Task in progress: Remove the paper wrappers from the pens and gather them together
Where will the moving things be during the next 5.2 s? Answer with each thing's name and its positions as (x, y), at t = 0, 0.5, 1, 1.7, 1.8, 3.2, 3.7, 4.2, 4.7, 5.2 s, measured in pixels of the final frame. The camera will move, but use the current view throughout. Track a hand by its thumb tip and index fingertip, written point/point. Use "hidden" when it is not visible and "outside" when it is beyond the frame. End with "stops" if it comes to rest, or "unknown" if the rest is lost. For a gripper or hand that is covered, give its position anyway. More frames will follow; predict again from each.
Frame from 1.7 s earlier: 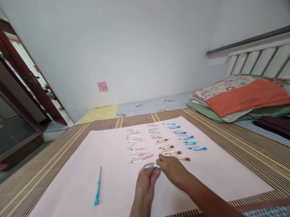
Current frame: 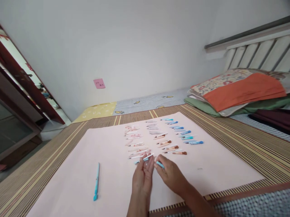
turquoise pen barrel: (160, 165) (159, 165) (195, 156) (198, 163) (197, 162) (161, 159) (161, 157) (154, 163) (155, 164) (164, 160)
light blue pen front section: (142, 162) (143, 161) (146, 161) (149, 161) (150, 161) (150, 160) (148, 160) (146, 160) stops
white pen refill: (148, 157) (148, 157) (153, 162) (157, 164) (156, 164) (153, 174) (153, 173) (151, 172) stops
left hand: (143, 158)/(145, 154) (144, 158)/(147, 154) (148, 159)/(148, 154) (151, 160)/(150, 157) (151, 160)/(150, 157) (149, 160)/(149, 159) (147, 159)/(149, 154) (146, 159)/(148, 151) (145, 159)/(147, 152) (145, 160)/(147, 153)
right hand: (155, 164)/(156, 167) (154, 166)/(152, 167) (192, 156)/(191, 160) (195, 162)/(198, 168) (194, 161)/(196, 166) (156, 158)/(158, 163) (156, 157)/(157, 161) (150, 164)/(148, 165) (150, 164)/(152, 167) (160, 161)/(164, 163)

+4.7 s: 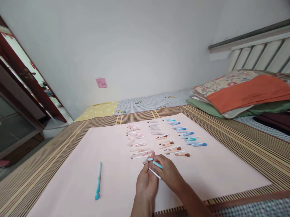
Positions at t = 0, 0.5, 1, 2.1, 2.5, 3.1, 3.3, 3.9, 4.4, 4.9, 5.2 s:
turquoise pen barrel: (158, 165) (167, 161) (165, 158) (160, 155) (159, 156) (160, 157) (160, 157) (155, 156) (152, 157) (157, 158) (160, 159)
light blue pen front section: (149, 160) (148, 160) (153, 164) (153, 161) (153, 161) (149, 160) (149, 160) (151, 160) (137, 155) (137, 156) (146, 157)
white pen refill: (154, 172) (152, 172) (155, 176) (150, 173) (149, 173) (147, 171) (147, 172) (147, 173) (139, 168) (136, 165) (148, 161)
left hand: (148, 159)/(149, 152) (148, 160)/(149, 154) (152, 162)/(153, 161) (154, 158)/(152, 161) (154, 158)/(152, 161) (150, 157)/(149, 159) (150, 158)/(149, 160) (150, 158)/(150, 158) (136, 153)/(138, 154) (135, 154)/(137, 154) (147, 155)/(145, 156)
right hand: (153, 165)/(155, 167) (164, 161)/(167, 164) (160, 159)/(161, 161) (156, 156)/(160, 160) (156, 156)/(160, 159) (157, 154)/(153, 159) (156, 156)/(152, 159) (154, 153)/(153, 157) (146, 158)/(147, 162) unknown

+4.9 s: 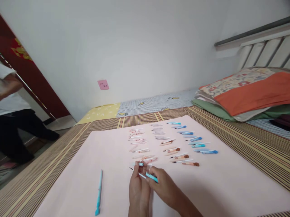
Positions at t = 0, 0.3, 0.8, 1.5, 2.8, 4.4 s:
turquoise pen barrel: (164, 169) (167, 169) (205, 163) (236, 157) (218, 157) (223, 161)
light blue pen front section: (140, 165) (151, 166) (186, 166) (213, 154) (212, 157) (212, 157)
white pen refill: (140, 174) (153, 170) (188, 170) (215, 157) (214, 160) (214, 160)
left hand: (139, 162)/(140, 163) (152, 164)/(150, 165) (171, 171)/(173, 171) (171, 174)/(173, 173) (172, 173)/(174, 174) (172, 173)/(174, 176)

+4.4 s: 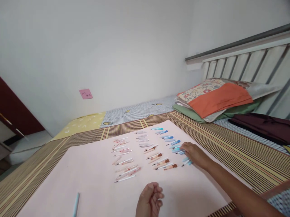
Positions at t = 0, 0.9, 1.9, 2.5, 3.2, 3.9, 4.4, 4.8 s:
turquoise pen with shaped top: (76, 206) (76, 206) outside (130, 186) (133, 187) (135, 186) (148, 188) (147, 187)
left hand: (154, 183)/(156, 185) (155, 184)/(158, 186) (84, 202)/(72, 215) (124, 179)/(125, 173) (123, 178)/(125, 181) (127, 178)/(130, 176) (124, 176)/(124, 181) (123, 176)/(122, 183)
right hand: (189, 151)/(181, 152) (190, 153)/(183, 152) (122, 202)/(124, 205) (134, 183)/(134, 195) (136, 186)/(136, 196) (138, 185)/(137, 193) (142, 186)/(141, 192) (141, 182)/(143, 190)

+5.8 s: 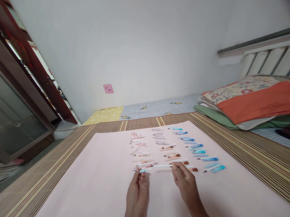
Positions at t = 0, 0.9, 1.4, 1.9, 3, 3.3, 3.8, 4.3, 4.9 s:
turquoise pen with shaped top: (178, 171) (171, 182) (168, 175) (161, 177) (198, 181) (236, 177) (241, 174) (246, 195) (236, 186)
light blue pen front section: (142, 171) (144, 172) (145, 172) (148, 175) (184, 183) (225, 181) (228, 176) stops
white pen refill: (162, 166) (150, 170) (154, 173) (153, 177) (184, 186) (224, 184) (235, 188) (231, 187) (224, 178)
left hand: (139, 170)/(139, 170) (144, 169)/(141, 169) (148, 170)/(145, 169) (154, 175)/(153, 176) (171, 182)/(172, 179) (173, 184)/(175, 186) stops
right hand: (172, 165)/(171, 171) (167, 171)/(165, 176) (165, 168)/(161, 169) (158, 176)/(156, 179) (191, 183)/(192, 183) (226, 177)/(234, 183) (233, 174)/(229, 175) (249, 197)/(238, 190) (243, 188)/(237, 187)

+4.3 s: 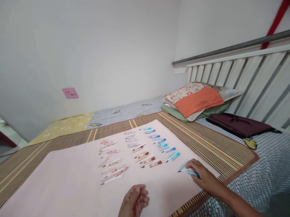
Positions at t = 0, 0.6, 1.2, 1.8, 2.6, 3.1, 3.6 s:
turquoise pen with shaped top: (193, 173) (187, 168) (183, 165) stops
white pen refill: (184, 171) (178, 165) stops
right hand: (195, 173)/(188, 171) (191, 168)/(188, 169) (189, 165)/(185, 166) (183, 165)/(180, 163) (179, 156)/(172, 155) (177, 154)/(173, 153) (174, 148)/(171, 150)

